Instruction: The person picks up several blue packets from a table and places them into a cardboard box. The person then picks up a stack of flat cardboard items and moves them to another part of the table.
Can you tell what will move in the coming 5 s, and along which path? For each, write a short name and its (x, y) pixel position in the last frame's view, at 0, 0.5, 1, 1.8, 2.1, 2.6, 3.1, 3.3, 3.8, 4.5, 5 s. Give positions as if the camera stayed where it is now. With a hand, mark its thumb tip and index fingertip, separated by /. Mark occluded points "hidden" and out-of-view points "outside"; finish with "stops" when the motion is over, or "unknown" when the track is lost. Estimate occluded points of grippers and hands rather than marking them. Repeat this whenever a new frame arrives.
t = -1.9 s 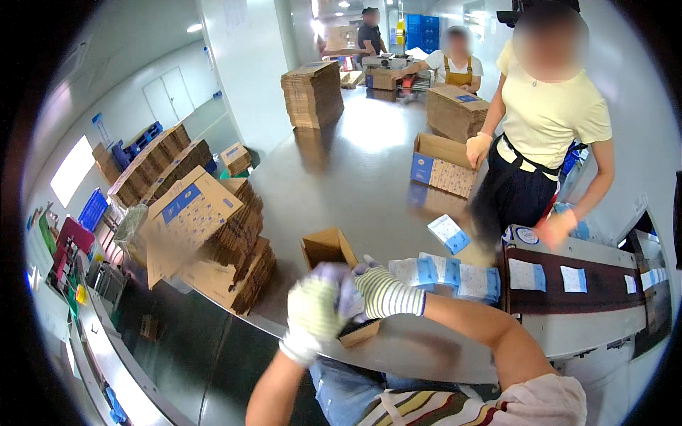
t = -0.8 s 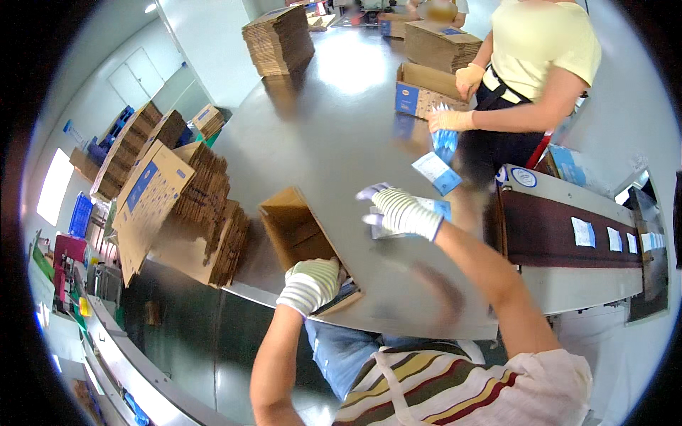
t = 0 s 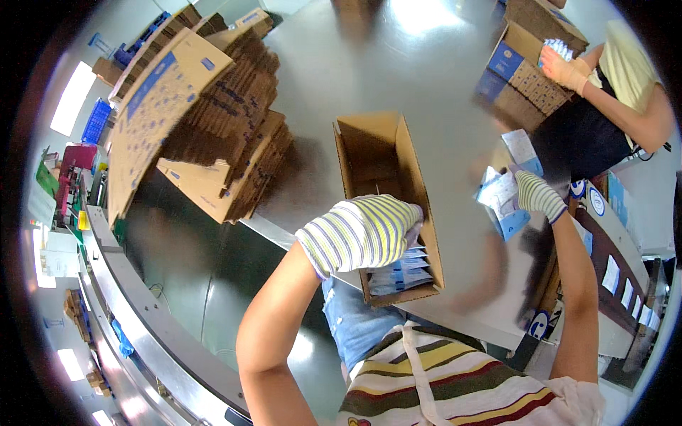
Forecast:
open cardboard box: (387, 202) (387, 202) (387, 202) (387, 202) (387, 202) (387, 202) (387, 202) (367, 214) (386, 217) stops
bunch of blue and white packets: (399, 268) (413, 276) (397, 279) (411, 268) (414, 265) (415, 280) (402, 302) stops
bunch of blue and white packets: (501, 202) (461, 261) (453, 285) (473, 291) (502, 223) (365, 202) (376, 222) (370, 236) hidden hidden hidden
left hand: (415, 231)/(416, 221) (419, 249)/(411, 232) (405, 274)/(383, 242) (407, 256)/(393, 234) (405, 258)/(388, 238) (407, 272)/(389, 255) (384, 182)/(380, 180) (379, 209)/(371, 204) (380, 230)/(373, 206) (383, 236)/(373, 209) (379, 238)/(368, 209)
right hand: (512, 205)/(514, 181) (457, 265)/(456, 243) (464, 288)/(461, 266) (475, 294)/(486, 264) (484, 257)/(482, 215) (394, 218)/(389, 165) (384, 328)/(386, 288) (373, 297)/(376, 285) (361, 319)/(373, 296) (356, 322)/(374, 304) (355, 324)/(373, 305)

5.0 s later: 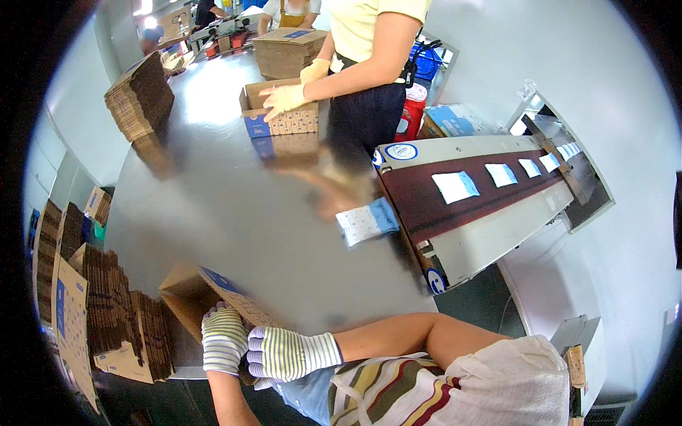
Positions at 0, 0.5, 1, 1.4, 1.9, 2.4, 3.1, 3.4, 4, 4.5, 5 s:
open cardboard box: (218, 314) (219, 315) (226, 317) (226, 317) (226, 317) (226, 317) (226, 317) (226, 314) (190, 134) (190, 73) (190, 73)
bunch of blue and white packets: hidden hidden (252, 332) (254, 333) (255, 328) (260, 326) (266, 320) hidden hidden hidden hidden
bunch of blue and white packets: (368, 222) (368, 222) (368, 222) (368, 222) (370, 226) (275, 288) (186, 290) (191, 311) (191, 311) hidden hidden
left hand: (247, 324)/(229, 311) (245, 323)/(232, 310) (247, 321)/(232, 306) (251, 322)/(231, 306) (250, 319)/(232, 305) (256, 314)/(235, 301) (264, 308)/(245, 295) (269, 316)/(254, 306) (149, 341)/(126, 312) (91, 332)/(76, 308) (93, 351)/(79, 322)
right hand: (259, 387)/(257, 367) (262, 386)/(259, 369) (306, 316)/(300, 295) (396, 182)/(398, 173) (378, 225)/(362, 214) (291, 279)/(273, 278) (214, 297)/(190, 262) (253, 349)/(221, 320) (194, 188)/(181, 169) (270, 326)/(254, 305) (275, 328)/(259, 310)

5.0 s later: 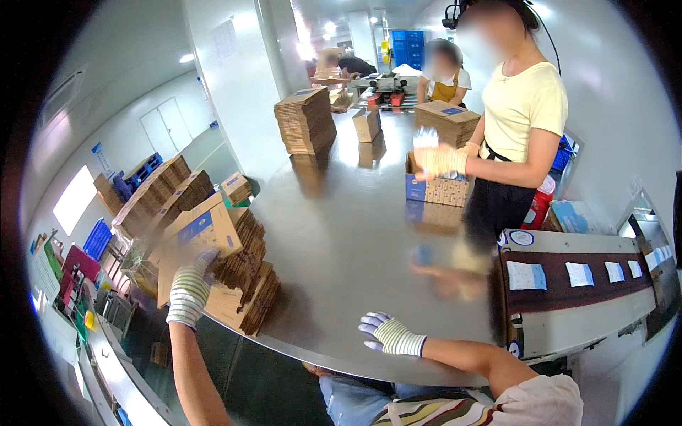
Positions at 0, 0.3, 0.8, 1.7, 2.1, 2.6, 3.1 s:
folding printed cardboard carton: (195, 243) (212, 216) (350, 299) (336, 320) (333, 314) (335, 313) (339, 301)
left hand: (207, 275)/(210, 251) (172, 281)/(159, 256) (284, 320)/(279, 307) (307, 340)/(291, 316) (315, 333)/(293, 319) (335, 315)/(321, 330) (359, 323)/(339, 299)
right hand: (367, 343)/(362, 325) (371, 328)/(369, 309) (430, 240)/(422, 239) (370, 304)/(374, 282) (367, 319)/(378, 301) (352, 305)/(375, 299) (359, 287)/(354, 273)

